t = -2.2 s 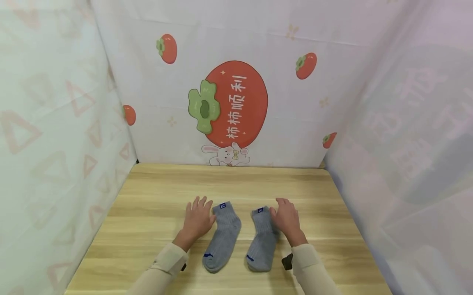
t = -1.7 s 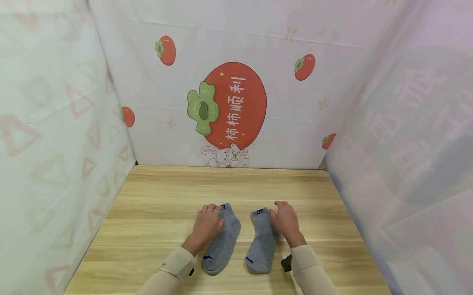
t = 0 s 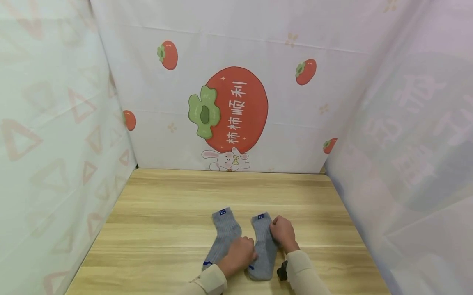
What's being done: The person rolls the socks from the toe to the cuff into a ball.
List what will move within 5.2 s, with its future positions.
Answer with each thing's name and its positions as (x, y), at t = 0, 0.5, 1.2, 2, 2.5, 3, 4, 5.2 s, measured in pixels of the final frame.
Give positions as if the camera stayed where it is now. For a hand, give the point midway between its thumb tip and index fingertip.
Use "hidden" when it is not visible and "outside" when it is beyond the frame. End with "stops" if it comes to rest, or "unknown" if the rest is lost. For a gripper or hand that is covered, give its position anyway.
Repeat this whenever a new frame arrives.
gray sock with blue logo: (264, 247) (264, 247) (265, 246) (266, 245) (262, 242) (254, 242) (243, 240) (229, 238)
left hand: (253, 255) (254, 255) (256, 254) (256, 253) (253, 253) (244, 251) (232, 248) (218, 248)
right hand: (274, 228) (274, 229) (274, 225) (273, 220) (268, 218) (261, 217) (249, 215) (236, 214)

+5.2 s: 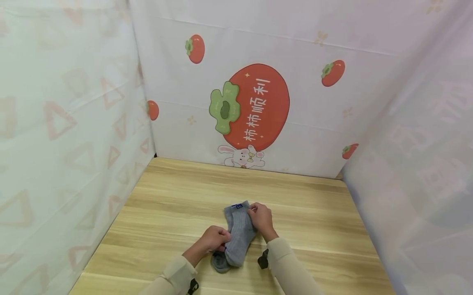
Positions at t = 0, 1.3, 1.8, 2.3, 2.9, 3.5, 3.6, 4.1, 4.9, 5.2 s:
left hand: (230, 242) (224, 243) (222, 249) (221, 248) (222, 243) (227, 244) (226, 245) (227, 246) (229, 259) (230, 262)
right hand: (249, 211) (242, 209) (240, 211) (240, 212) (240, 213) (238, 214) (239, 215) (239, 221) (237, 245) (236, 250)

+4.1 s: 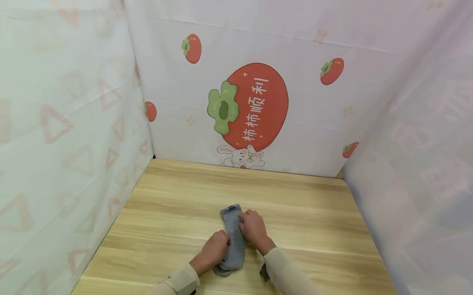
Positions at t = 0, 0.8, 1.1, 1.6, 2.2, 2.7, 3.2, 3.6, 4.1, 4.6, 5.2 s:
gray sock with blue logo: (222, 272) (222, 272) (222, 272) (224, 273) (234, 238) (235, 237) stops
left hand: (227, 248) (229, 261) (230, 264) (228, 269) (222, 279) (223, 271) (223, 271) (223, 268) (226, 262) (225, 255) (224, 258)
right hand: (239, 222) (236, 246) (236, 252) (233, 261) (230, 274) (231, 272) (231, 270) (231, 268) (233, 264) (233, 259) (230, 264)

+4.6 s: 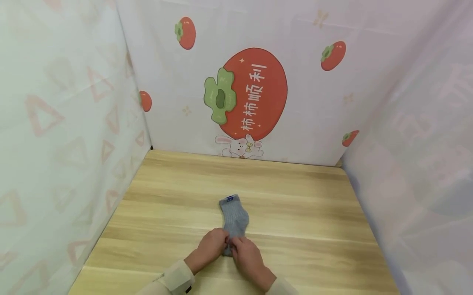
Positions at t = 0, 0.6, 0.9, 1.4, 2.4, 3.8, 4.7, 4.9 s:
right hand: (232, 250) (229, 254) (230, 255) (230, 254) (232, 248) (233, 239) stops

